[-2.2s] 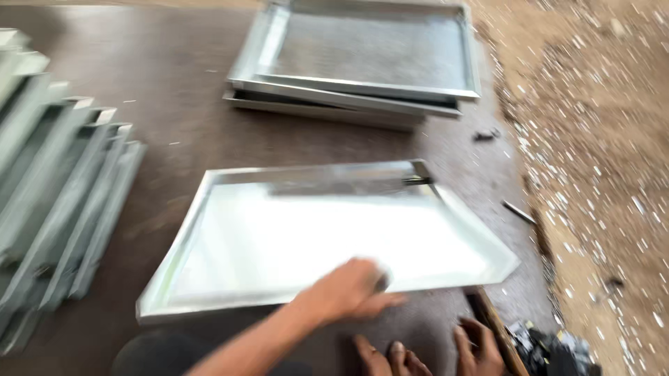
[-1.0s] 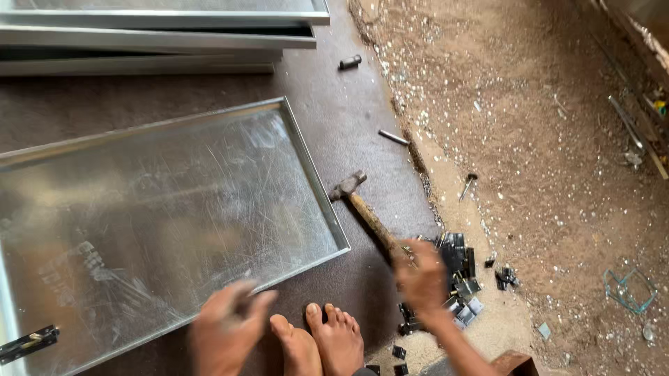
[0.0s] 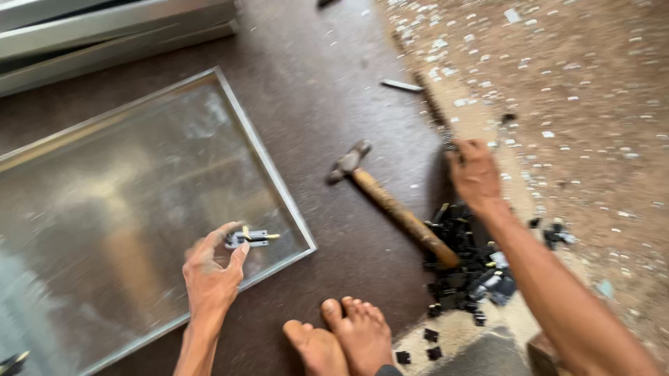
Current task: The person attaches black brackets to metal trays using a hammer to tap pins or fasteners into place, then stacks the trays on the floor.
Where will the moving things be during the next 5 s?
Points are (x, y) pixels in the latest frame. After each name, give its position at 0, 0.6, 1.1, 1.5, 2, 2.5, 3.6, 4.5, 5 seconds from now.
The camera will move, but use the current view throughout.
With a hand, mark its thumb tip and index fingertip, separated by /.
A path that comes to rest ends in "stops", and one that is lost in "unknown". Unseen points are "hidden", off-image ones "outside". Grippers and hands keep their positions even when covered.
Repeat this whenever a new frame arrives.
shiny metal tray: (125, 225) (125, 225) (125, 225) (125, 225) (132, 231) (149, 231) (162, 225) stops
wooden-handled hammer: (395, 209) (395, 209) (395, 209) (395, 209) (395, 209) (395, 209) (362, 235) (430, 257) (435, 250)
black latch bracket with brass pin: (251, 238) (269, 220) (282, 236) (281, 228) (290, 225) (306, 214) (305, 213) (311, 204) (311, 204)
slim silver metal punch: (402, 86) (402, 86) (402, 86) (402, 86) (402, 86) (402, 86) (402, 86) (402, 86) (303, 115)
left hand: (244, 248)/(236, 226) (268, 234)/(255, 207) (271, 243)/(274, 225) (267, 236)/(270, 217) (286, 242)/(275, 224) (298, 226)/(292, 216) (300, 221)/(290, 221) (379, 133)/(391, 112) (325, 132)/(320, 110)
right hand: (447, 151)/(452, 143) (410, 177)/(410, 171) (327, 222)/(320, 213) (326, 217)/(315, 208) (308, 237)/(319, 221) (321, 220)/(328, 213) (378, 270)/(387, 282) (435, 301)/(439, 284) (449, 282)/(449, 285)

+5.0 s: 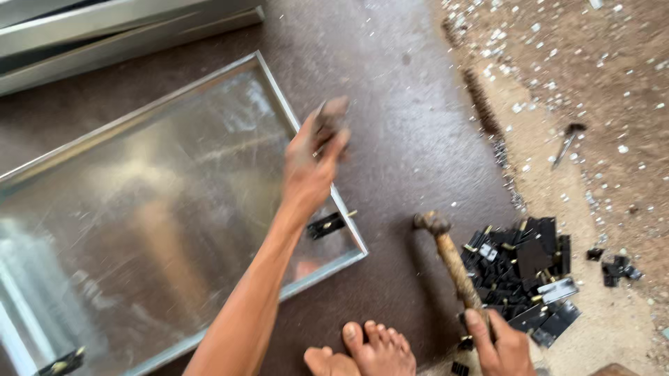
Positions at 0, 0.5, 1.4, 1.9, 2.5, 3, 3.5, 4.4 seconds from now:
wooden-handled hammer: (458, 274) (435, 270) (427, 250) (441, 247) (443, 248) (426, 252) (401, 238) (455, 279)
slim silver metal punch: (320, 123) (316, 213) (320, 186) (458, 267) stops
short dark steel rivet setter: outside outside outside outside (325, 146) (307, 208) (321, 206) (472, 355)
left hand: (344, 143)/(340, 117) (315, 219)/(317, 201) (309, 203)/(311, 196) (406, 11)/outside (342, 170)/(342, 142) (306, 215)/(311, 195) (315, 206)/(323, 191) (321, 231)/(318, 220)
right hand: (473, 316)/(471, 316) (457, 312)/(463, 339) (443, 290)/(448, 307) (457, 283)/(461, 275) (458, 291)/(456, 293) (449, 307)/(449, 330) (330, 338)/(354, 304) (396, 323)/(407, 312)

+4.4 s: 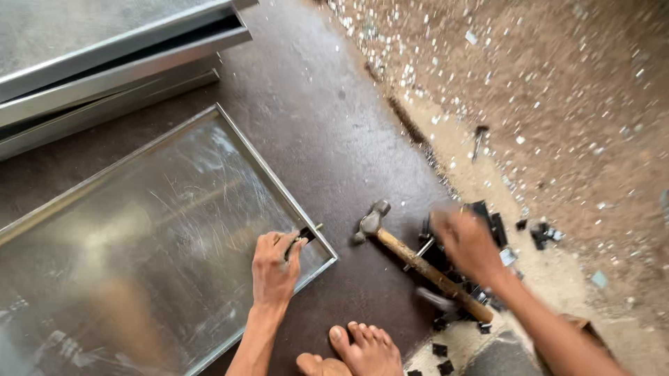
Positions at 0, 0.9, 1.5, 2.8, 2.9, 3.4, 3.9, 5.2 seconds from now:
shiny metal tray: (146, 266) (124, 285) (99, 305) stops
wooden-handled hammer: (423, 266) (423, 266) (409, 260) (357, 273) (357, 274) (379, 274) (377, 273) (414, 280)
left hand: (301, 243)/(297, 234) (286, 287)/(272, 281) (292, 292)/(281, 287) (294, 292)/(287, 288) (296, 291)/(288, 286) (270, 227)/(260, 229) (287, 229)/(269, 229) (283, 238)/(285, 223)
right hand: (380, 317)/(387, 307) (312, 267)/(313, 251) (421, 290)/(439, 270) (383, 314)/(393, 334) (383, 316)/(391, 334) (391, 324)/(394, 333) (389, 319)/(389, 326) (435, 324)/(431, 347)

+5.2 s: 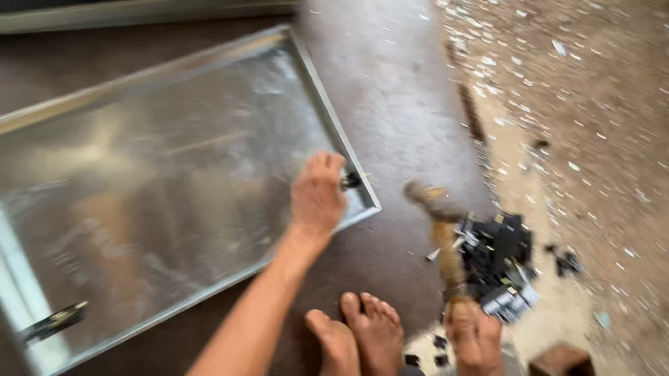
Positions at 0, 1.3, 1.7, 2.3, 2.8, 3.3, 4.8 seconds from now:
shiny metal tray: (178, 193) (178, 193) (178, 193) (178, 193) (178, 193) (178, 193) (162, 180)
wooden-handled hammer: (450, 256) (408, 243) (397, 240) (477, 244) (495, 256) (401, 240) (439, 229)
slim silver metal punch: (439, 252) (351, 184) (344, 189) (317, 148) (314, 139) (317, 138) (414, 256)
left hand: (336, 182)/(344, 166) (337, 191)/(344, 178) (340, 190)/(348, 181) (338, 180)/(313, 162) (338, 173)/(314, 159) (337, 174)/(312, 158) (313, 233)/(306, 241)
right hand: (462, 300)/(450, 320) (436, 288)/(430, 300) (428, 285)/(425, 295) (443, 288)/(429, 290) (456, 277)/(440, 274) (410, 279)/(404, 279) (454, 248)/(461, 260)

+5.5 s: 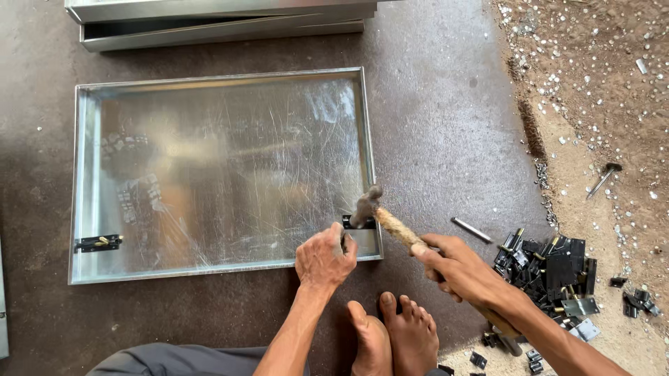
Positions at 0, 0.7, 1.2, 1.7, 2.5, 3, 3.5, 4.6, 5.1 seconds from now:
shiny metal tray: (225, 175) (225, 175) (225, 175) (267, 212) outside outside outside hidden hidden
shiny metal tray: hidden hidden outside outside outside outside outside (236, 81) (224, 229)
wooden-handled hammer: (406, 235) (444, 218) stops
slim silver metal punch: (471, 230) (470, 178) (471, 184) (472, 203) stops
left hand: (348, 236)/(338, 239) (330, 244)/(321, 242) (268, 286)/(267, 296) (189, 309)/(209, 295) unknown
right hand: (419, 253)/(417, 259) (449, 225)/(474, 180) (478, 190)/(484, 182) (306, 292)/(300, 284) unknown

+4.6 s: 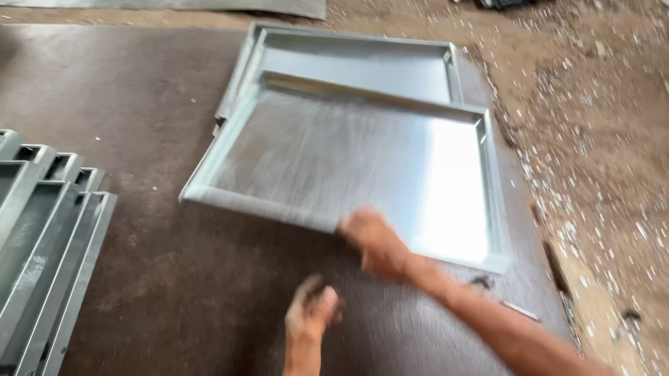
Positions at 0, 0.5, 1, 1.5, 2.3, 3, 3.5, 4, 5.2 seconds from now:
shiny metal tray: (350, 170) (317, 287) (326, 279) (326, 279) (326, 279) (318, 278) (317, 287) stops
wooden-handled hammer: (481, 284) (481, 284) (481, 284) (481, 284) (481, 284) (481, 284) (481, 284) (512, 314) (575, 295)
black latch bracket with brass pin: hidden hidden hidden (459, 353) (406, 241) (416, 233) (426, 235) (426, 236) (426, 242)
left hand: (333, 295)/(326, 282) (380, 349)/(370, 335) (355, 375)/outside (484, 356)/(473, 346) (414, 245)/(409, 226) (414, 235)/(412, 226) (421, 236)/(420, 228) (426, 239)/(418, 230) (509, 306)/(522, 294)
right hand: (366, 243)/(342, 226) (383, 369)/(374, 344) outside/(614, 368) (552, 356)/(545, 359) (519, 264)/(517, 262) (429, 239)/(436, 239) (463, 252)/(465, 245) (535, 347)/(537, 340) (578, 337)/(562, 357)

